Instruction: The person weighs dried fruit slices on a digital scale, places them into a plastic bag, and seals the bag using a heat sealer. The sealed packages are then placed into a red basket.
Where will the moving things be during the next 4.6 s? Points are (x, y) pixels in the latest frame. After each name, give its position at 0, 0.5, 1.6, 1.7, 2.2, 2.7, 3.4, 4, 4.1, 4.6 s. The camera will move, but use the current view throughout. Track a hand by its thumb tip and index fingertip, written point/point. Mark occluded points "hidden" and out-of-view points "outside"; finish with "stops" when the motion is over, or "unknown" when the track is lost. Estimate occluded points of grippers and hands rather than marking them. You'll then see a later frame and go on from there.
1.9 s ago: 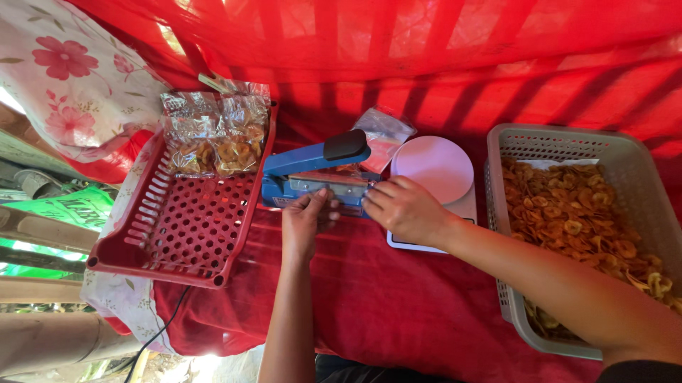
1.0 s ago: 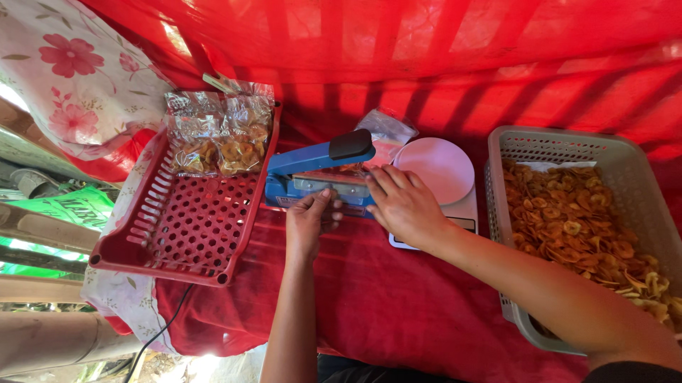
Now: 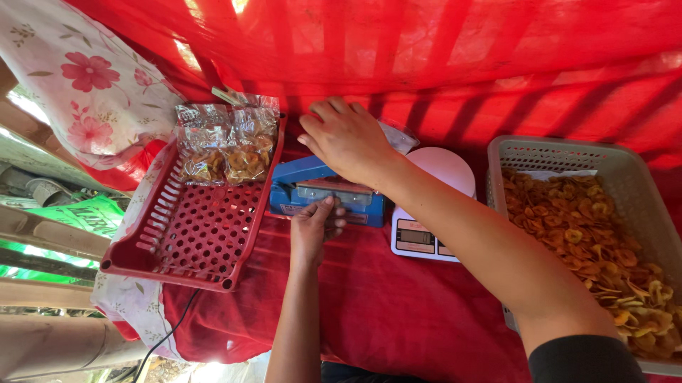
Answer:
left hand: (329, 199)/(336, 203) (330, 199)/(339, 203) (328, 202)/(336, 204) (328, 202)/(336, 205) (328, 202)/(336, 203) (328, 202)/(336, 204) (327, 198)/(333, 199) (332, 188)/(339, 190) (332, 187)/(340, 189) (334, 193)/(342, 195)
right hand: (304, 143)/(310, 126) (322, 159)/(325, 142) (330, 167)/(330, 156) (329, 167)/(330, 155) (330, 165)/(331, 153) (330, 164)/(333, 152) (315, 138)/(323, 139) (312, 136)/(323, 136) (312, 136)/(323, 135) (316, 141)/(327, 140)

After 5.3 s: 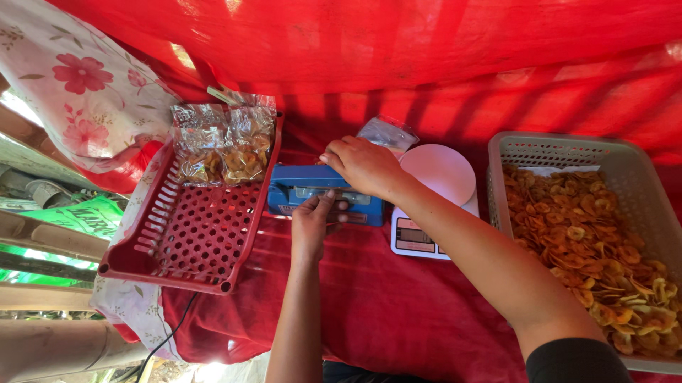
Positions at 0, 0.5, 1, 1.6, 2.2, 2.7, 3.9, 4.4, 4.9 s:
clear bag of dried fruit slices: (341, 195) (344, 196) (343, 197) (344, 197) (345, 198) (345, 196) (346, 185) (348, 183) (410, 166)
left hand: (331, 192)/(339, 198) (331, 193)/(339, 199) (325, 195)/(336, 199) (325, 196)/(336, 199) (326, 196)/(336, 199) (326, 195)/(336, 198) (328, 186)/(338, 189) (335, 186)/(346, 189) (377, 190)/(384, 188)
right hand: (324, 159)/(332, 159) (328, 164)/(331, 159) (330, 161)/(332, 155) (331, 160)/(333, 153) (331, 160)/(334, 153) (331, 159)/(336, 155) (384, 185)/(378, 160) (372, 187)/(373, 183) (423, 141)/(420, 140)

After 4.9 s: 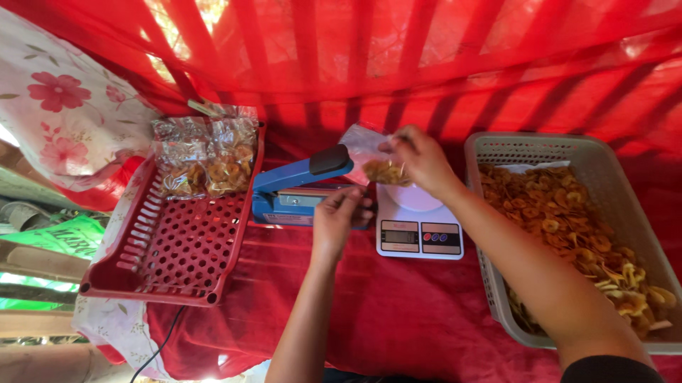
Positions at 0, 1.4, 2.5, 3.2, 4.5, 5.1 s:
clear bag of dried fruit slices: (386, 166) (399, 179) (194, 164) (224, 171) (216, 180) (216, 180)
left hand: (355, 191)/(363, 189) (384, 174)/(388, 168) (163, 160)/(170, 160) (220, 170)/(199, 165) (378, 188)/(384, 186) (388, 181)/(376, 162)
right hand: (396, 141)/(393, 141) (407, 186)/(397, 176) (331, 205)/(323, 201) (272, 237)/(268, 229) (359, 132)/(361, 132) (390, 108)/(393, 105)

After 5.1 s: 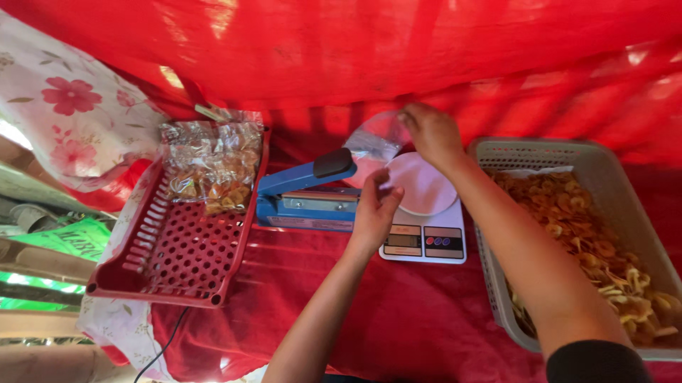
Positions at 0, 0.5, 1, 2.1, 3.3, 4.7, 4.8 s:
clear plastic bag: (384, 132) (443, 166) (444, 183) (447, 177) (442, 188) (465, 188) (462, 181)
left hand: (400, 190)/(388, 171) (452, 154)/(443, 134) (434, 161)/(441, 165) (442, 166)/(443, 168) (440, 172)/(429, 154) (469, 166)/(456, 165) (464, 157)/(451, 158)
right hand: (403, 118)/(406, 116) (465, 154)/(463, 145) (454, 158)/(457, 167) (453, 165)/(455, 148) (446, 167)/(446, 166) (481, 168)/(480, 161) (495, 158)/(492, 156)

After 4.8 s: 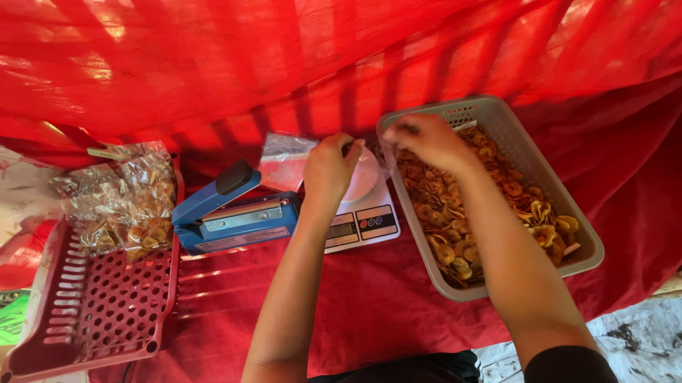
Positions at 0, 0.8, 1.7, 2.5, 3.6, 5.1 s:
clear plastic bag: (368, 163) (366, 159) (355, 146) (359, 157) stops
dried fruit slice: hidden (398, 115) hidden (412, 113) hidden hidden
left hand: (361, 140)/(353, 143) (356, 139)/(348, 143) (332, 127)/(331, 134) (344, 136)/(337, 151) (344, 135)/(346, 147) (342, 136)/(344, 147)
right hand: (393, 133)/(393, 132) (409, 120)/(410, 118) (401, 117)/(406, 111) (420, 118)/(426, 114) (429, 144)/(436, 138) (359, 135)/(363, 129)

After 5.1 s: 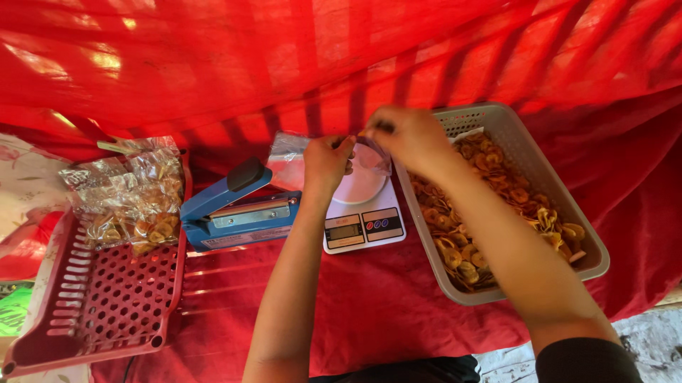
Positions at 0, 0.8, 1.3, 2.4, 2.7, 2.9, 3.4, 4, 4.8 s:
dried fruit slice: hidden hidden hidden hidden hidden hidden hidden (372, 150) (373, 171)
right hand: (371, 135)/(374, 129) (452, 156)/(445, 150) (449, 146)/(446, 140) (373, 138)/(370, 139) (384, 127)/(381, 131) (429, 124)/(434, 126) (440, 154)/(438, 149) (383, 148)/(385, 140) (442, 146)/(445, 144)

